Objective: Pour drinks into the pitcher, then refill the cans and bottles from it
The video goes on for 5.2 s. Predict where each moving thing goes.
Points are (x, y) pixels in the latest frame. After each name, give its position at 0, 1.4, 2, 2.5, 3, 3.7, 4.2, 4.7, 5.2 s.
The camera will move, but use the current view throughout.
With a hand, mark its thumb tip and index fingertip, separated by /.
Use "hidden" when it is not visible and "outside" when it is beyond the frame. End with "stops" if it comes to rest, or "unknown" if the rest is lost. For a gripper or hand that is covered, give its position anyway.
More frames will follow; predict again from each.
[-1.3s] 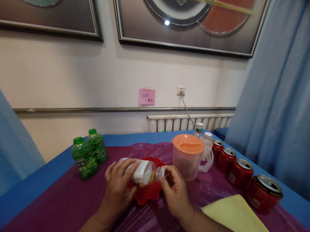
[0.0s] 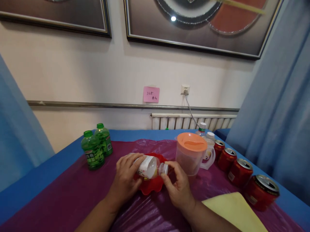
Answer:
clear plastic bottle with white and pink label: (147, 167) (143, 162) (145, 163) (146, 165) (148, 166) stops
white bottle cap: (166, 169) (180, 192) (168, 216) (171, 218) stops
translucent pitcher with orange lid: (190, 155) (190, 155) (190, 155) (190, 155) (189, 158) (183, 146) stops
left hand: (140, 173)/(146, 159) (147, 169)/(142, 158) (148, 172)/(144, 157) (148, 173)/(144, 159) (149, 176)/(145, 161) (150, 179)/(146, 163) stops
right hand: (164, 175)/(163, 166) (183, 200)/(177, 194) (165, 229)/(161, 208) (210, 152)/(207, 154) (196, 133)/(204, 144) (175, 121)/(191, 127) (173, 121)/(188, 125) stops

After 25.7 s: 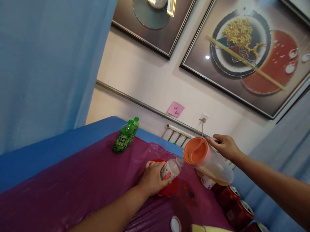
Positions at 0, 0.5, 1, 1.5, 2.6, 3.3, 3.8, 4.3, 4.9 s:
white bottle cap: (176, 224) (176, 224) (176, 224) (176, 224) (176, 224) (176, 224) (176, 224) (173, 222) (189, 151)
translucent pitcher with orange lid: (209, 161) (209, 161) (209, 161) (209, 161) (206, 163) (206, 167) stops
left hand: (170, 182)/(169, 168) (170, 182)/(169, 167) (170, 182)/(168, 168) (170, 183)/(168, 168) (170, 182)/(168, 168) (167, 175)/(165, 163) (167, 174)/(165, 161) (168, 172)/(166, 159) (170, 175)/(169, 161)

